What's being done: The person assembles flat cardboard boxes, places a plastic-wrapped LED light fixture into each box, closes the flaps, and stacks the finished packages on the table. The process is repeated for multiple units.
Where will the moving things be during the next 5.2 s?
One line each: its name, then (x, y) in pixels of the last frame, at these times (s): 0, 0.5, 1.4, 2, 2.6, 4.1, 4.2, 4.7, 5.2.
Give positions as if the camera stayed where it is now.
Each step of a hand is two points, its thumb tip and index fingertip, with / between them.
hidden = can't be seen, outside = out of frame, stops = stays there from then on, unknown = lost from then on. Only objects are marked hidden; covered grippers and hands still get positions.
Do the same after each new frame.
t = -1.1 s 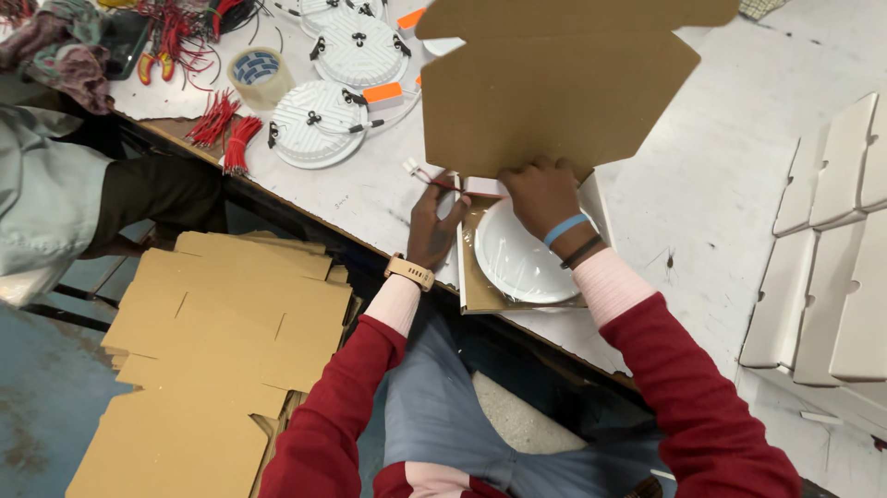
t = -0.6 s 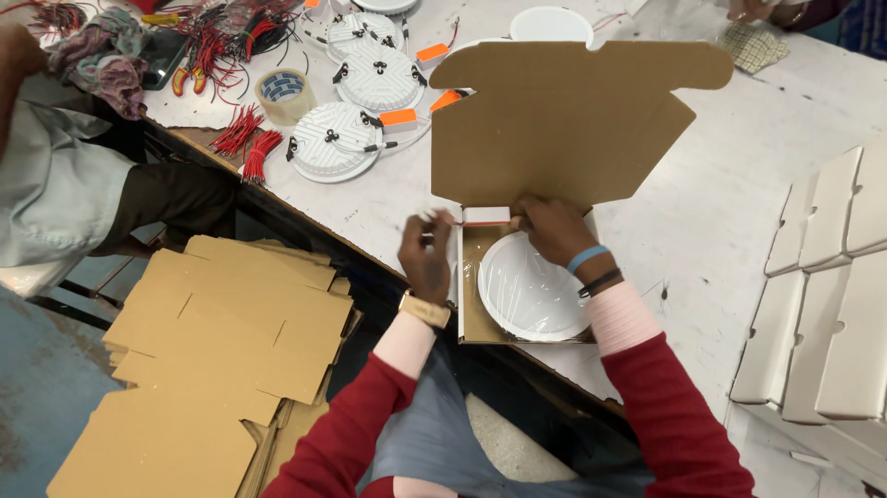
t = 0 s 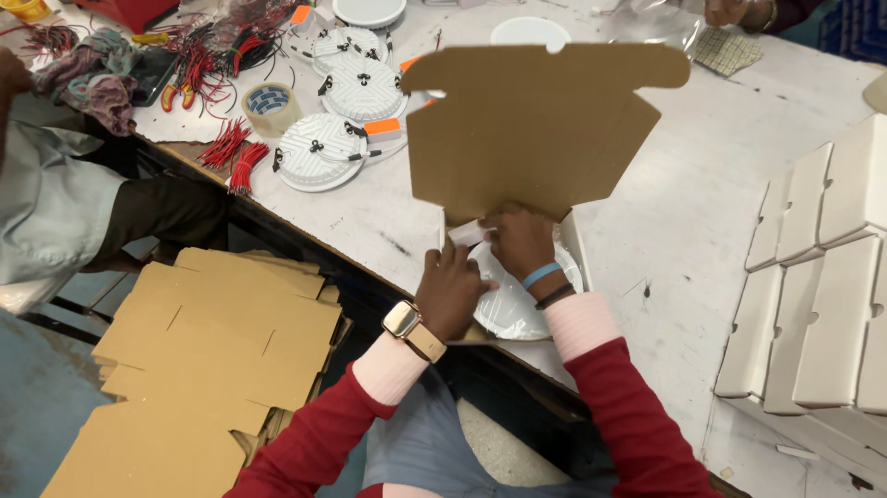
white cardboard box with brown interior: (520, 208) (532, 212) (531, 210) (526, 233) (506, 310) (605, 225) (608, 225) (608, 211) (604, 216)
left hand: (487, 289)/(469, 280) (449, 281)/(451, 276) (448, 275)/(444, 263) (469, 170)/(454, 142) (424, 344)/(470, 292) (518, 176)/(517, 146) (519, 173)/(517, 141) (536, 156)/(528, 136) (535, 157)/(540, 133)
right hand: (491, 236)/(481, 226) (513, 232)/(505, 232) (630, 161)/(647, 130) (614, 193)/(626, 183) (558, 344)/(565, 303) (726, 234)/(761, 212) (726, 234)/(777, 198) (733, 199)/(744, 172) (720, 223)/(731, 203)

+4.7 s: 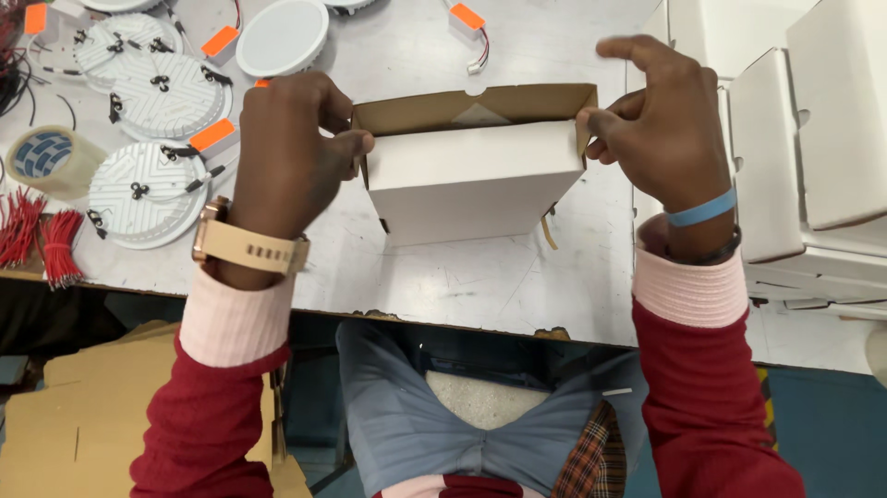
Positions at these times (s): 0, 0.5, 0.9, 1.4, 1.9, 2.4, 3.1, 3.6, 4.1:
white cardboard box with brown interior: (474, 169) (472, 176) (473, 186) (472, 178) (470, 181) (482, 254) (543, 60) outside outside
left hand: (371, 134)/(350, 114) (369, 138)/(363, 104) (362, 133)/(367, 112) (382, 164)/(374, 102) (425, 206)/(416, 185) (363, 272)/(363, 252) (464, 132)/(434, 72) outside outside
right hand: (591, 111)/(594, 77) (587, 142)/(591, 116) (584, 160)/(603, 149) (550, 201)/(583, 123) (522, 192)/(547, 162) (538, 274)/(580, 187) (551, 281)/(552, 260) (558, 275)/(554, 264) (564, 272)/(561, 266)

